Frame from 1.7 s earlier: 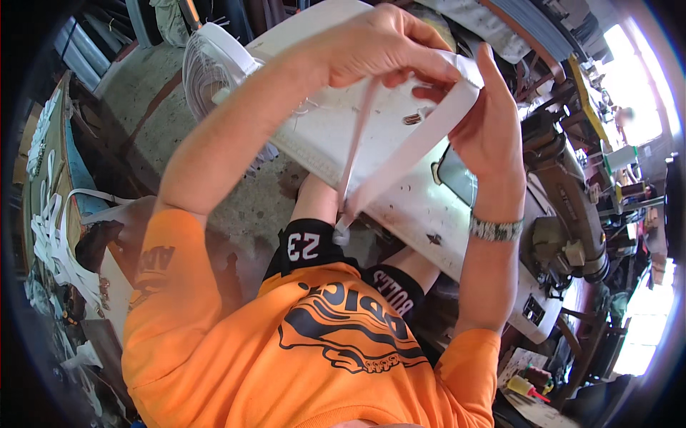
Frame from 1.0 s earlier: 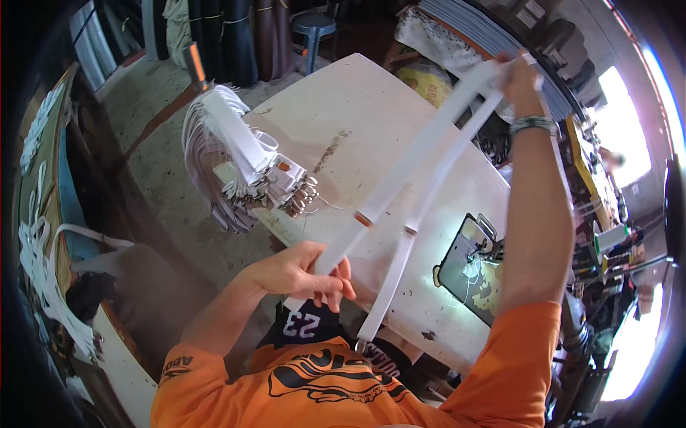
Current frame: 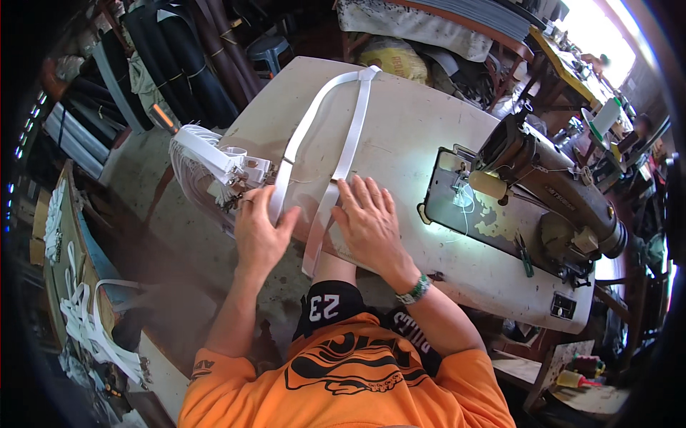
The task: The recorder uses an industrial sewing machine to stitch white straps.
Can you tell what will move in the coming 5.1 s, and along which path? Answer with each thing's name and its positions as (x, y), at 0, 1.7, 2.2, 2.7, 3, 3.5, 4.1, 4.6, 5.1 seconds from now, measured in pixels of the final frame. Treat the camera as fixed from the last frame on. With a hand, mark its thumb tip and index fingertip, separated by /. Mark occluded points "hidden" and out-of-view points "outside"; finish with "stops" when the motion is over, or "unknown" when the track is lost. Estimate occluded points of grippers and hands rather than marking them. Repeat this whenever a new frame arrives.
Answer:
white suspender strap: (355, 131) (356, 156) stops
green thread snips: (524, 255) (524, 255) (524, 255) (524, 255) (524, 255) (524, 255) (523, 253) (461, 305) (466, 292)
white sewing thread: (464, 203) (475, 203) (459, 202) (459, 199) (446, 260) (483, 258) (490, 253) (482, 267) (477, 269)
sewing machine handwheel: (613, 239) hidden (613, 240) (593, 215) (620, 239) (614, 240) stops
left hand: (291, 210)/(272, 188) (446, 186)/(439, 175) (448, 210)/(444, 206) (445, 228)/(438, 236) (426, 346)/(422, 341) (464, 238)/(467, 231) (462, 269)/(465, 264) (463, 264)/(459, 258) (455, 269)/(456, 264)

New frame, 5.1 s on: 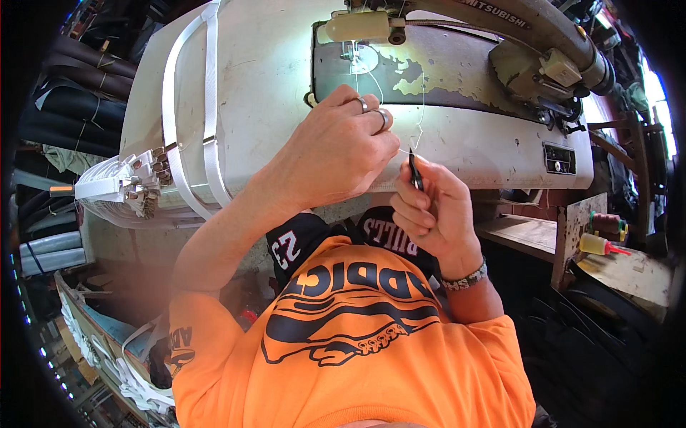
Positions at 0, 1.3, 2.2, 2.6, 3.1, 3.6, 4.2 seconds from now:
green thread snips: (415, 177) (518, 109) stops
white sewing thread: (414, 142) (343, 68) (340, 69) (337, 72) (337, 64) (338, 62) (348, 72)
left hand: (386, 151)/(384, 145) (347, 88)/(348, 87) (342, 90)/(345, 89) (342, 90)/(346, 87) (330, 85)/(336, 82) (329, 63)/(327, 61) (329, 67)/(315, 65)
right hand: (430, 155)/(411, 172) (360, 62)/(360, 45) (355, 66)/(360, 43) (342, 67)/(352, 41) (345, 64)/(356, 38) (355, 61)/(353, 41) (371, 64)/(369, 55)

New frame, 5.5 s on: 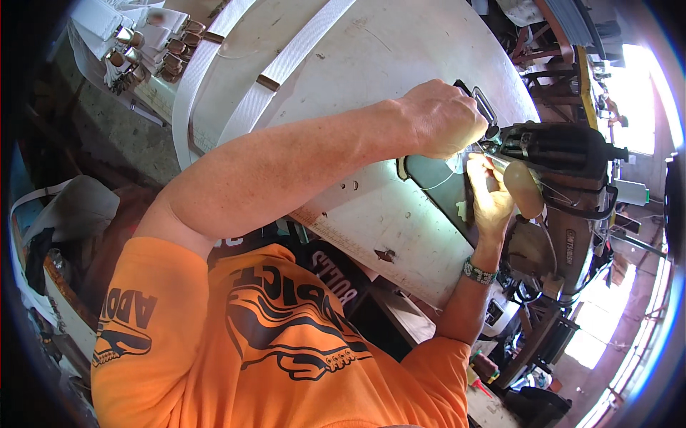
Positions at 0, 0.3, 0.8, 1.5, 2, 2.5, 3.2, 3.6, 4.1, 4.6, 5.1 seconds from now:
white sewing thread: (472, 151) (476, 152) (477, 152) (476, 151) (477, 152) (478, 155) (476, 155) (462, 145) (472, 170) (453, 190) (458, 191)
left hand: (458, 140)/(451, 133) (458, 142)/(451, 136) (454, 141)/(450, 138) (455, 144)/(453, 135) (456, 143)/(452, 138) (459, 144)/(451, 142) (460, 145)/(452, 142) (449, 145)/(449, 136) (451, 136)/(448, 132) (444, 93)/(449, 96) (441, 129)/(454, 119)
right hand: (471, 165)/(474, 159) (471, 165)/(473, 160) (470, 166)/(473, 158) (471, 166)/(473, 158) (468, 165)/(473, 152) (467, 162)/(473, 154) (465, 159)/(473, 153) (466, 163)/(478, 152) (503, 206)/(500, 195) (474, 239)/(472, 240) (476, 238)/(474, 237)

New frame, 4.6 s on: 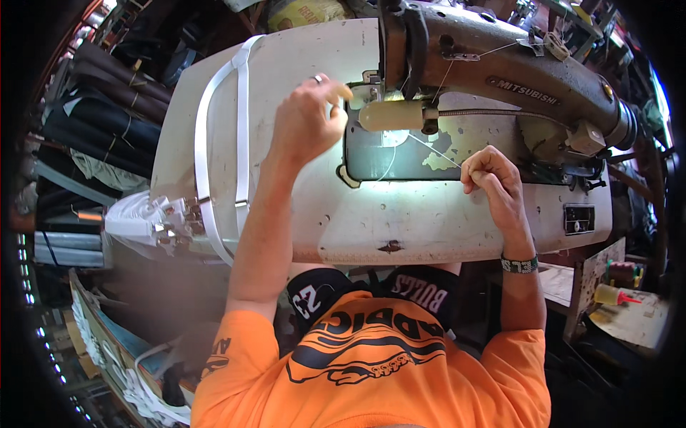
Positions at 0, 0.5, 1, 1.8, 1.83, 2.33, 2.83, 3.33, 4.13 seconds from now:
white suspender strap: (242, 144) (242, 144) (242, 144) (242, 144) (242, 144) (242, 144) (268, 119) (352, 170) (383, 174)
white sewing thread: (435, 151) (437, 149) (440, 149) (401, 156) (396, 155) (414, 145) (407, 151) stops
sewing machine handwheel: (625, 126) (625, 126) (625, 126) (618, 122) (617, 117) (615, 110) (624, 128) stops
left hand: (337, 107)/(344, 105) (359, 130)/(365, 112) (433, 168)/(421, 171) (440, 204)/(431, 201) (440, 204)/(432, 200) (447, 214)/(443, 205) (228, 71)/(226, 65) (307, 117)/(315, 111) (367, 181)/(361, 146)
right hand: (478, 173)/(474, 177) (479, 171)/(474, 173) (549, 159)/(546, 156) (630, 130)/(624, 108) (629, 127)/(624, 105) (624, 105)/(608, 98) (600, 167)/(602, 136) (388, 205)/(396, 173) (410, 187)/(404, 174)

